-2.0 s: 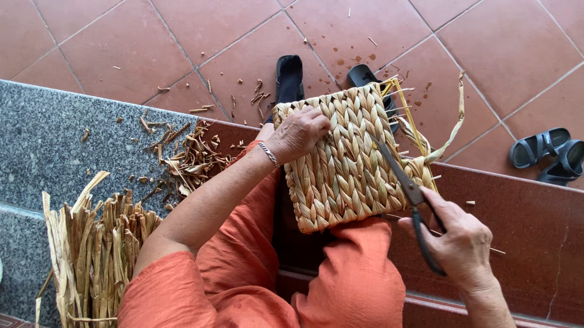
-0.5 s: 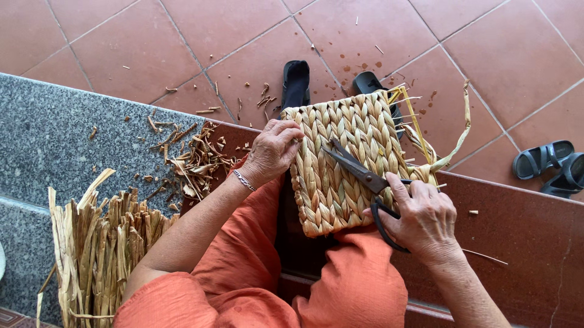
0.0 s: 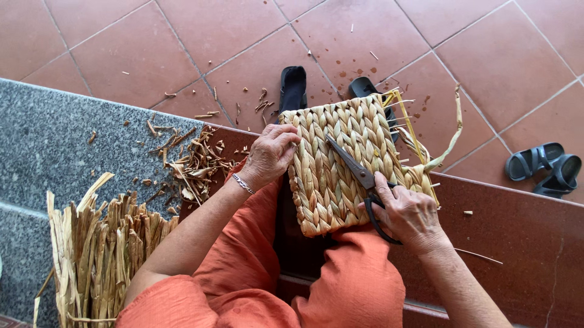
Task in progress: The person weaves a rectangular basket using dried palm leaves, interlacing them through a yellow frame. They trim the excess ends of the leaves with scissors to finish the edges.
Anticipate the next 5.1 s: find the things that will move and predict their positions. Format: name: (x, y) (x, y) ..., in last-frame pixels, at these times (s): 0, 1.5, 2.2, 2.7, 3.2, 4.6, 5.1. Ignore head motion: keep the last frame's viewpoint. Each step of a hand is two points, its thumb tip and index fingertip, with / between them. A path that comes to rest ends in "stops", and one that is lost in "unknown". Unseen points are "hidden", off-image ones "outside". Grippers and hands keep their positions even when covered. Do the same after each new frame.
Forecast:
woven rectangular basket: (345, 164) (357, 156) (353, 180) (362, 173) (361, 168) (355, 171) (364, 169)
large black-handled scissors: (367, 179) (447, 195) (479, 210) (481, 212) (469, 239) (433, 224) (457, 248)
left hand: (294, 146)/(297, 140) (326, 158)/(313, 131) (310, 125)/(303, 127) (322, 116)/(318, 104) (404, 175)/(404, 173) (445, 170)/(438, 163) (389, 201)/(392, 199)
right hand: (363, 206)/(380, 172) (450, 198)/(436, 194) (478, 220)/(467, 206) (482, 223)/(470, 205) (472, 256)/(464, 235) (422, 237)/(440, 234) (469, 265)/(448, 243)

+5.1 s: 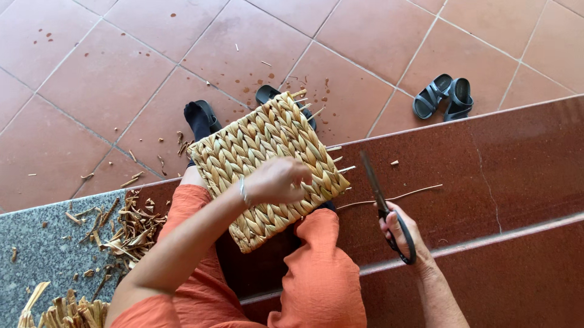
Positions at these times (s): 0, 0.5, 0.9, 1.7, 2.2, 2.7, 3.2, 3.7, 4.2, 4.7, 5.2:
woven rectangular basket: (268, 169) (270, 164) (270, 163) (270, 165) (271, 166) (274, 168) (274, 167) (275, 168) (272, 167) (278, 164) (288, 156)
large black-handled scissors: (382, 204) (365, 198) (361, 196) (358, 185) (357, 182) (343, 149) (336, 140) (334, 136) (339, 132) (371, 175) (384, 148)
left hand: (301, 189)/(305, 186) (306, 222)/(311, 194) (305, 222)/(311, 193) (303, 221)/(311, 192) (304, 219)/(312, 193) (304, 222)/(314, 194) (306, 223)/(315, 196) (306, 222)/(314, 195) (303, 218)/(306, 189) (228, 140)/(214, 130) (231, 134)/(224, 127)
right hand: (392, 215)/(378, 203) (369, 209)/(363, 189) (365, 209)/(361, 187) (355, 198)/(360, 182) (353, 194)/(357, 185) (351, 152)/(344, 148) (334, 143)/(337, 150) (330, 138)/(334, 137) (338, 135)/(341, 142) (356, 182)/(360, 173) (363, 169)/(372, 154)

